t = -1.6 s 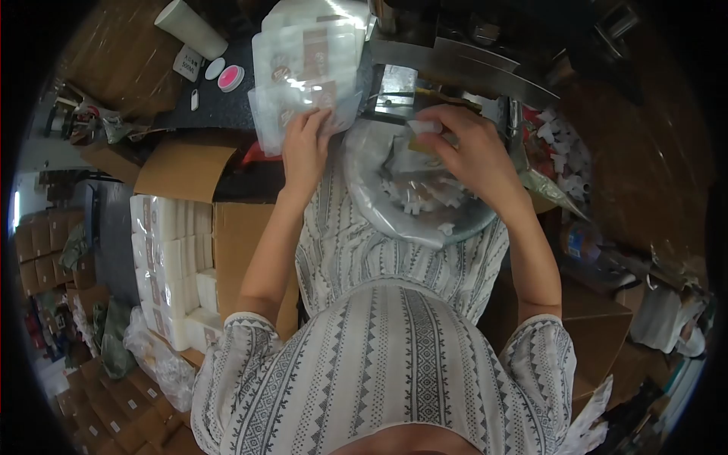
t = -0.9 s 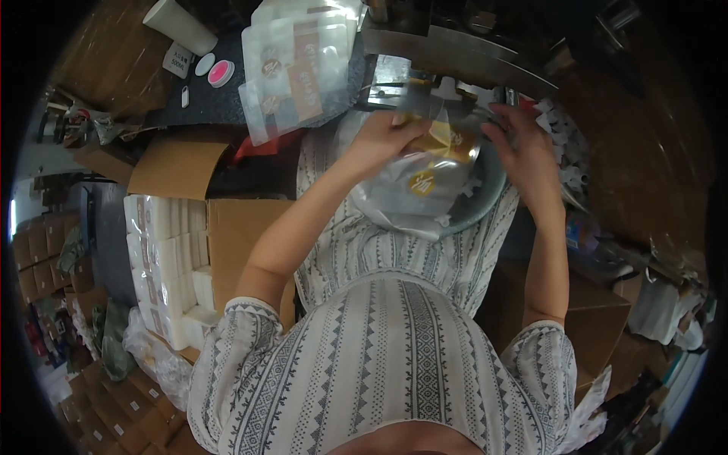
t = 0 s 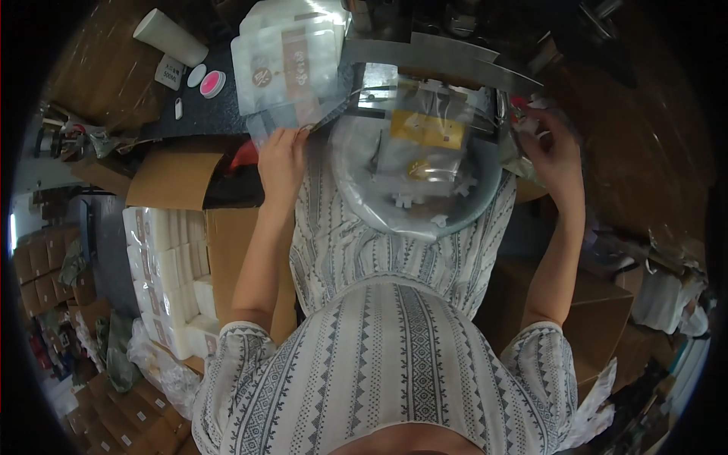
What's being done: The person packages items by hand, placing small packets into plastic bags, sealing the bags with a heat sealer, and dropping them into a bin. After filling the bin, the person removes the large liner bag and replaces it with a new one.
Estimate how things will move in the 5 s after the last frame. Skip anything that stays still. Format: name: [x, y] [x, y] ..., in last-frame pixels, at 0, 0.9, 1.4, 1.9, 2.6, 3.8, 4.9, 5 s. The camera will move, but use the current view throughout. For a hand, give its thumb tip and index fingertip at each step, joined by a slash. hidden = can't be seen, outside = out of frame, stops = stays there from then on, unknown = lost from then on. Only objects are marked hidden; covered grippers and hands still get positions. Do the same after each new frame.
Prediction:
clear pouch with yellow label: [296, 116] [423, 160] [421, 154] hidden hidden hidden hidden hidden
clear pouch with yellow label: hidden hidden [301, 117] [415, 170] [428, 149] hidden hidden hidden
clear pouch with yellow label: hidden hidden hidden hidden [294, 105] [424, 142] hidden hidden
clear pouch with yellow label: hidden hidden hidden hidden hidden hidden [366, 142] [386, 151]
white plastic spout: hidden hidden [480, 106] [435, 105] hidden hidden hidden hidden
white plastic spout: hidden hidden hidden hidden hidden hidden [422, 131] [423, 147]
left hand: [303, 141]/[301, 127] [418, 114]/[422, 130] [304, 139]/[301, 129] [414, 150]/[408, 155] [317, 128]/[310, 106] [339, 61]/[342, 71] [351, 157]/[354, 150] [376, 170]/[380, 162]
right hand: [526, 138]/[531, 122] [530, 132]/[533, 121] [493, 128]/[491, 117] [453, 128]/[454, 101] [536, 146]/[535, 133] [561, 164]/[571, 150] [434, 148]/[426, 132] [434, 159]/[424, 137]

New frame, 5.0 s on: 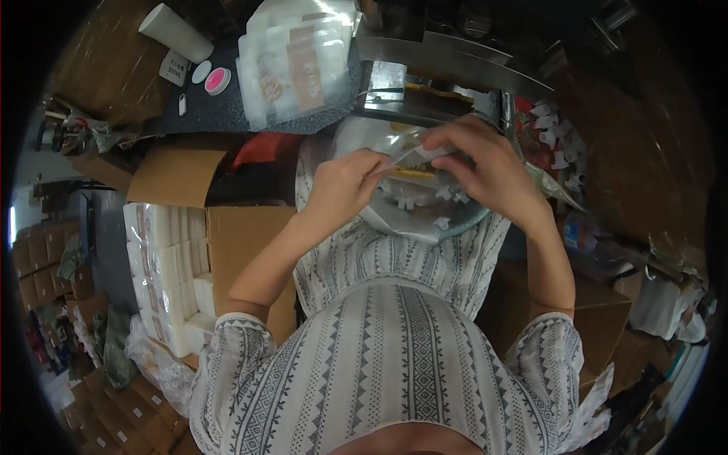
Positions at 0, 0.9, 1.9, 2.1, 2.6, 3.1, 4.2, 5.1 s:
stack of flat printed pouches: [296, 66] [296, 66] [296, 66] [296, 66] [296, 66] [296, 66] [296, 66] [286, 49]
clear pouch with yellow label: [392, 154] [431, 157] hidden hidden hidden hidden hidden hidden
clear pouch with yellow label: hidden [305, 114] [431, 153] [431, 153] hidden hidden hidden hidden
clear pouch with yellow label: hidden hidden [301, 80] [304, 104] [387, 148] [431, 147] hidden hidden
left hand: [382, 172]/[386, 164] [318, 131]/[310, 118] [341, 92]/[324, 81] [323, 122]/[314, 113] [387, 170]/[387, 164] [367, 81]/[348, 65] [431, 131]/[429, 137] [329, 92]/[302, 67]
right hand: [441, 162]/[431, 140] [516, 140]/[514, 122] [534, 135]/[537, 121] [532, 141]/[535, 129] [437, 152]/[428, 123] [536, 131]/[538, 113] [487, 129]/[491, 103] [546, 143]/[546, 135]

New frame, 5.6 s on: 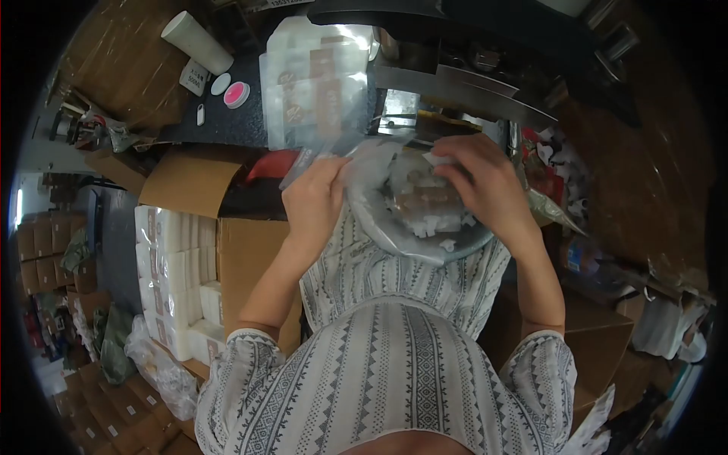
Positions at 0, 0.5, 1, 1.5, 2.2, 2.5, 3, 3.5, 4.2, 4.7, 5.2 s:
clear pouch with yellow label: [336, 157] [439, 188] [438, 182] hidden hidden hidden hidden hidden hidden hidden hidden
clear pouch with yellow label: hidden hidden [319, 116] [379, 169] [432, 192] [432, 194] [421, 205] [442, 188] [461, 177] hidden hidden
white plastic spout: [438, 159] [454, 121] hidden hidden hidden hidden hidden hidden hidden hidden hidden
white plastic spout: hidden hidden hidden [425, 163] [459, 134] [459, 134] [459, 160] [454, 119] hidden hidden hidden
left hand: [344, 168]/[345, 162] [438, 159]/[437, 166] [350, 142]/[335, 118] [379, 186]/[379, 183] [431, 156]/[432, 168] [435, 161]/[435, 173] [424, 187]/[424, 187] [436, 156]/[435, 168] [343, 67]/[355, 72] outside outside
right hand: [444, 168]/[445, 148] [490, 158]/[496, 139] [545, 167]/[544, 156] [435, 171]/[429, 151] [524, 159]/[529, 148] [459, 156]/[470, 138] [458, 171]/[467, 150] [496, 161]/[506, 139] [533, 148]/[541, 142] [536, 163]/[550, 152] [543, 195]/[560, 184]

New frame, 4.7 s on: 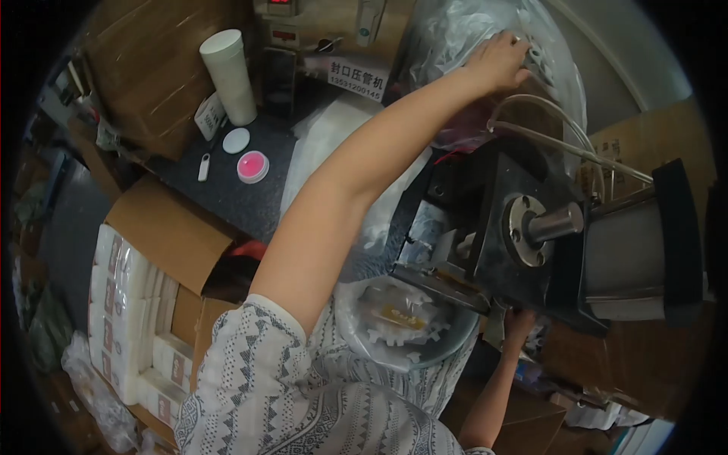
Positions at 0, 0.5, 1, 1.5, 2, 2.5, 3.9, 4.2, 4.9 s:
clear pouch with yellow label: hidden hidden hidden [463, 77] [376, 203] [412, 354] hidden hidden hidden
clear pouch with yellow label: hidden hidden hidden hidden hidden hidden [357, 213] [349, 256] [429, 341]
white plastic spout: hidden hidden hidden hidden hidden hidden hidden [512, 306] [455, 277]
left hand: [530, 79]/[526, 50] [539, 73]/[537, 57] [542, 42]/[539, 39] [451, 122]/[464, 114] [331, 251]/[329, 234] [386, 285]/[381, 258] [397, 242]/[381, 209] [354, 282]/[353, 264] [435, 319]/[429, 318]
right hand: [507, 303]/[521, 295] [501, 318]/[517, 309] [506, 306]/[518, 298] [512, 299]/[517, 295] [514, 295]/[520, 291] [520, 295]/[524, 289] [514, 318]/[516, 312] [512, 326]/[515, 315] [486, 327]/[491, 310]

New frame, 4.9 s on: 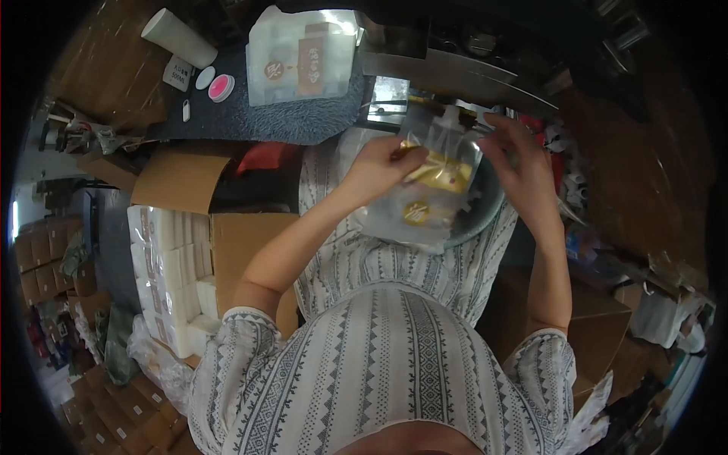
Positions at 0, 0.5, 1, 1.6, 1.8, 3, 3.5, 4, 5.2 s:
clear plastic liner bag: [398, 222] [398, 222] [398, 222] [398, 222] [398, 222] [418, 192] [411, 202] [396, 204] [411, 203]
clear pouch with yellow label: [427, 188] [431, 164] [431, 164] hidden hidden hidden hidden hidden hidden
clear pouch with yellow label: hidden [303, 76] [304, 111] [418, 190] [432, 169] hidden hidden hidden hidden
white plastic spout: hidden hidden [552, 151] [443, 134] hidden hidden hidden hidden hidden
left hand: [424, 157]/[421, 160] [352, 117]/[322, 85] [311, 139]/[310, 134] [414, 174]/[413, 175] [432, 131]/[431, 143] [368, 195]/[367, 197] [307, 218]/[317, 217] [247, 215]/[254, 212] [419, 210]/[419, 183]
right hand: [482, 147]/[484, 126] [545, 146]/[549, 135] [550, 151]/[553, 142] [465, 163]/[466, 138] [478, 170]/[480, 146] [485, 188]/[502, 186] [487, 182]/[499, 180] [505, 207]/[509, 199] [426, 201]/[428, 194]

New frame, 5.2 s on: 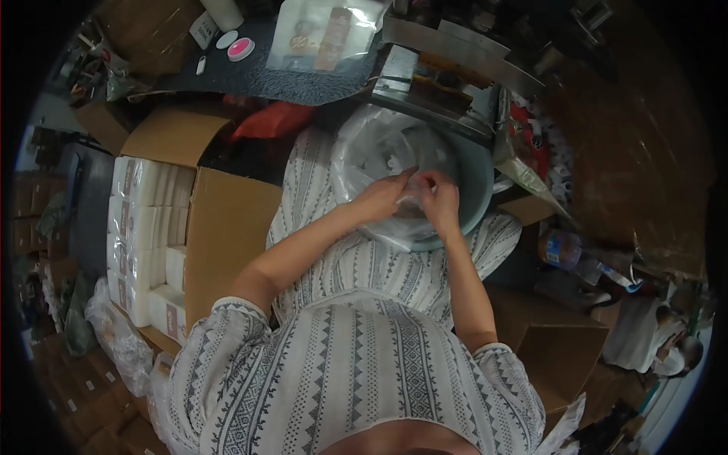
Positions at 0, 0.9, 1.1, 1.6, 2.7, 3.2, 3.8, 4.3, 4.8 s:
clear plastic liner bag: [400, 182] [398, 183] [393, 189] [401, 185] [395, 182] [401, 180] [342, 280] [164, 416] hidden
left hand: [406, 192]/[409, 166] [406, 175]/[415, 168] [406, 184]/[420, 175] [373, 184]/[380, 175] [411, 168]/[412, 166] [400, 196]/[395, 190] [356, 212]/[352, 217] unknown
right hand: [415, 181]/[418, 176] [415, 186]/[418, 184] [419, 163]/[410, 159] [441, 177]/[440, 183] [421, 156]/[411, 162] [426, 166]/[427, 171] [472, 178]/[472, 165] [392, 166]/[382, 167] [402, 184]/[395, 183]

